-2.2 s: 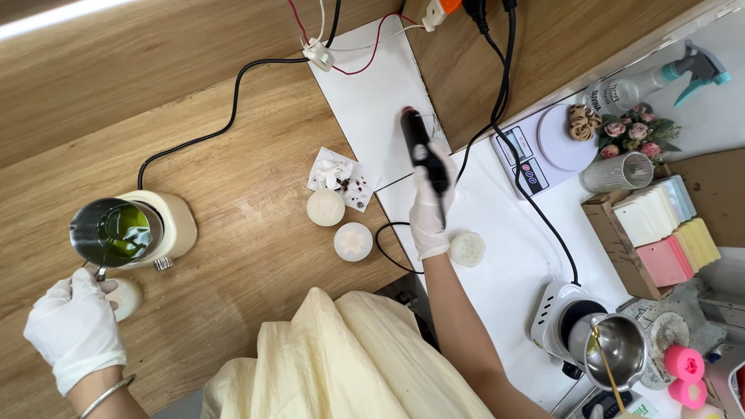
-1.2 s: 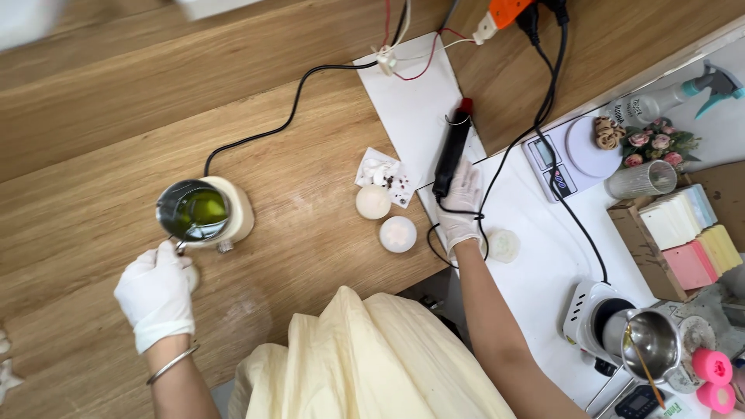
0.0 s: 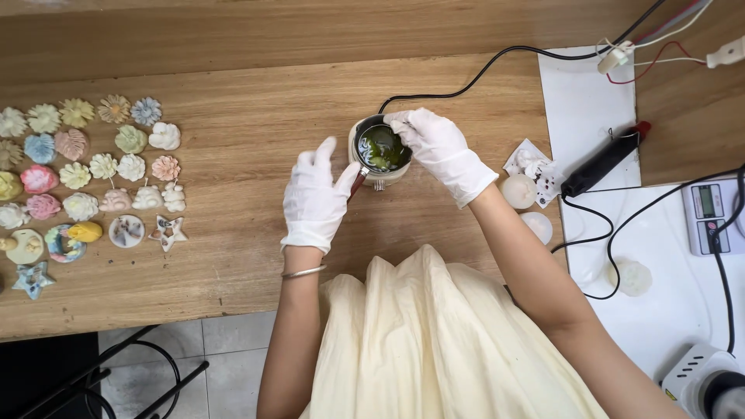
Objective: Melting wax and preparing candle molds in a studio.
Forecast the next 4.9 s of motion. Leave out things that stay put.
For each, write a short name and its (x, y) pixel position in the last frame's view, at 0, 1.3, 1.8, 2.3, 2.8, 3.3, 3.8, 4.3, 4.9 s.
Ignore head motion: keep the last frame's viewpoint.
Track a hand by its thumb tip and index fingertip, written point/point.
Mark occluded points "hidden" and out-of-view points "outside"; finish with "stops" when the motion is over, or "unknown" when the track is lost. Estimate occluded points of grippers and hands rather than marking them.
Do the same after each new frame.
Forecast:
steel melting pot with wooden handle: (382, 145) (379, 140) (380, 140) (379, 139) (379, 140) (380, 140) (379, 140) (386, 140) (400, 134)
metal stirring spoon: (390, 136) (393, 141) (389, 140) (389, 120) (385, 132) (393, 125) (388, 136) hidden hidden
left hand: (359, 166)/(332, 137) (369, 185)/(364, 193) (369, 185)/(362, 193) (369, 185)/(364, 194) (369, 185)/(362, 194) (369, 185)/(363, 195) (369, 186)/(362, 194) (378, 187)/(371, 196) (391, 184)/(381, 197)
right hand: (394, 128)/(390, 123) (407, 135)/(399, 124) (403, 130)/(401, 128) (400, 126)/(393, 113) (407, 129)/(399, 121) (406, 118)/(404, 114) (397, 121)/(397, 119) (399, 137)/(395, 126) (395, 144)/(399, 131)

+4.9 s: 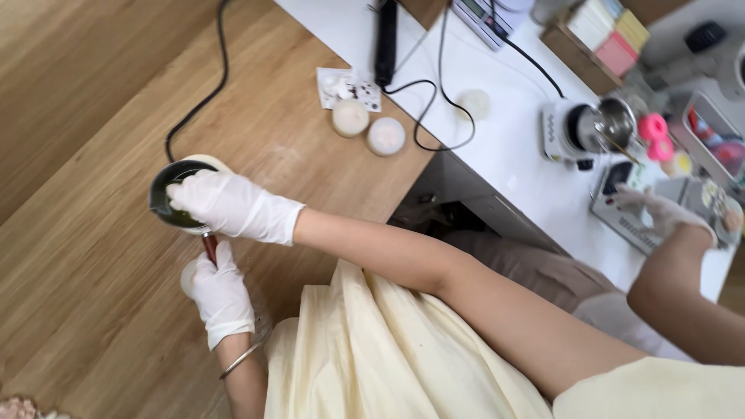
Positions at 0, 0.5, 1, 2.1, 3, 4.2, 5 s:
steel melting pot with wooden handle: (185, 194) (190, 187) (189, 183) (192, 183) (191, 187) (164, 205) (161, 206)
left hand: (224, 242)/(229, 257) (228, 236)/(229, 247) (225, 236)/(225, 240) (222, 238)/(224, 248) (227, 254)/(222, 249) (196, 249)/(206, 259) (194, 251)/(203, 261)
right hand: (187, 211)/(176, 198) (177, 204)/(177, 197) (170, 201)/(167, 196) (160, 196)/(161, 198) (153, 201)/(161, 203) (149, 218)/(136, 217) (139, 206)/(143, 202)

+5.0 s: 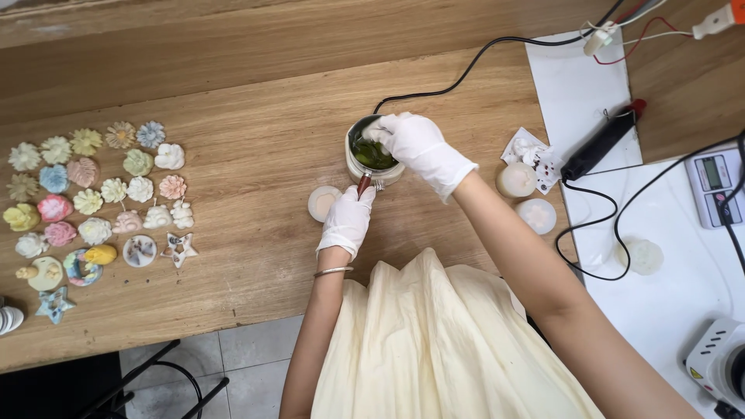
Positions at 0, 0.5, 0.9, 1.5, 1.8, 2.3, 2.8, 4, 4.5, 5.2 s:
steel melting pot with wooden handle: (376, 144) (377, 145) (375, 144) (373, 143) (374, 143) (374, 144) (373, 144) (373, 145) (375, 145) (392, 148)
metal stirring spoon: (375, 139) (375, 144) (373, 138) (371, 135) (373, 136) (374, 146) (373, 139) (373, 138) (379, 125) (447, 150)
left hand: (371, 188)/(365, 199) (373, 188)/(366, 200) (372, 188)/(366, 200) (371, 189)/(365, 200) (372, 189)/(365, 200) (371, 189)/(364, 200) (370, 189)/(364, 200) (369, 189)/(361, 198) (369, 189)/(360, 198) (383, 195)/(382, 206)
right hand: (373, 134)/(374, 134) (382, 132)/(379, 136) (385, 131)/(384, 134) (372, 119)/(381, 118) (378, 129)/(386, 133) (376, 126)/(380, 129) (373, 122)/(379, 125) (385, 130)/(387, 137) (392, 127)/(382, 117) (408, 149)/(416, 129)

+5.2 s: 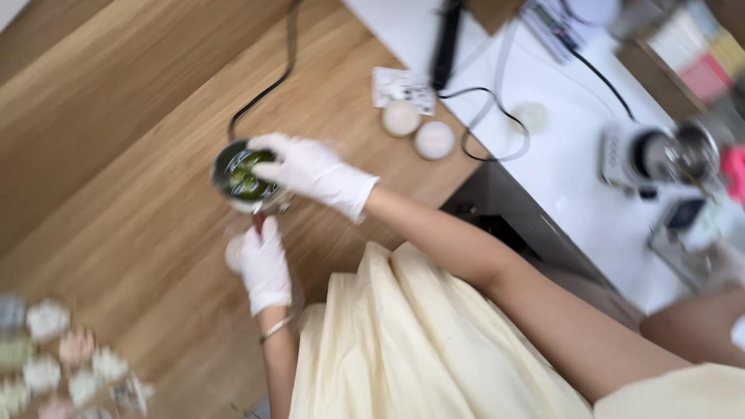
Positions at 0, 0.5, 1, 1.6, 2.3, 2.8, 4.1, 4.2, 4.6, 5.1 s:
steel melting pot with wooden handle: (248, 173) (258, 168) (269, 171) (206, 187) stops
metal stirring spoon: (272, 162) (328, 151) (328, 151) (174, 182) (149, 199) (136, 190) (180, 200) (179, 201) (148, 192) (185, 207)
left hand: (270, 221)/(277, 231) (282, 220)/(285, 235) (293, 226)/(278, 229) (238, 233)/(228, 239) (224, 229)/(228, 236) (227, 229)/(230, 236) stops
right hand: (256, 171)/(252, 146) (316, 159)/(318, 128) (298, 173)/(311, 133) (209, 159)/(204, 158) (205, 157)/(200, 163) (196, 145)/(192, 151) (218, 161)/(218, 169) (220, 163)/(222, 171) (200, 164)/(190, 157) (224, 161)/(221, 171)

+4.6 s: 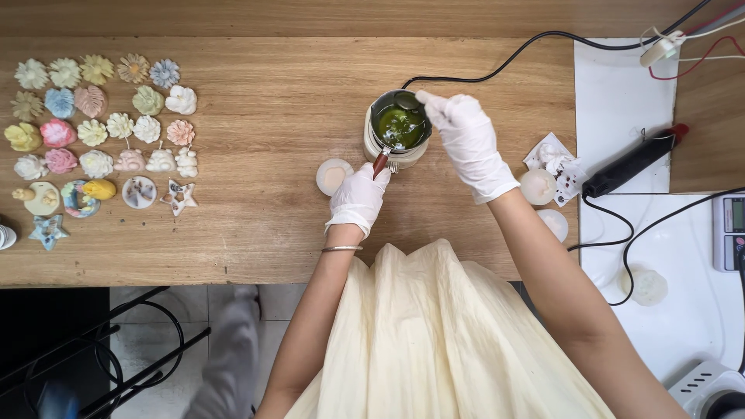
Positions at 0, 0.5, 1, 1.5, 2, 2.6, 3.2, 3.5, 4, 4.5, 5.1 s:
metal stirring spoon: (413, 102) (405, 131) (408, 117) (412, 106) (409, 130) (404, 122) (411, 114) (414, 119) (420, 106) (414, 131) (411, 121)
right hand: (426, 106)/(422, 95) (433, 117)/(422, 121) (423, 118)/(415, 112) (436, 109)/(429, 102) (430, 125)/(422, 125) (431, 125)/(425, 111) (441, 114)/(429, 115) (431, 121)/(428, 118) (441, 110)/(434, 105) (431, 125)/(422, 129) (428, 121)/(423, 119)

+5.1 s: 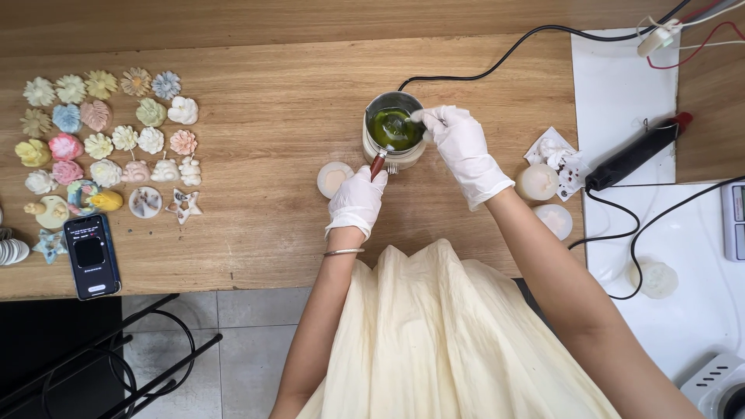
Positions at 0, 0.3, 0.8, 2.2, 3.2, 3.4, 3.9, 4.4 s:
metal stirring spoon: (404, 121) (400, 130) (409, 124) (411, 113) (408, 124) (403, 137) (413, 106) (411, 131)
left hand: (383, 171)/(373, 174) (383, 171)/(373, 174) (383, 171)/(373, 175) (383, 171)/(372, 174) (382, 171)/(372, 175) (381, 175)/(368, 181) (373, 169)/(363, 183) (366, 176)/(357, 186)
right hand: (421, 119)/(415, 118) (431, 116)/(420, 121) (425, 123)/(416, 125) (422, 117)/(419, 114) (423, 120)/(415, 126) (429, 121)/(421, 131) (447, 112)/(432, 100) (438, 116)/(427, 107)

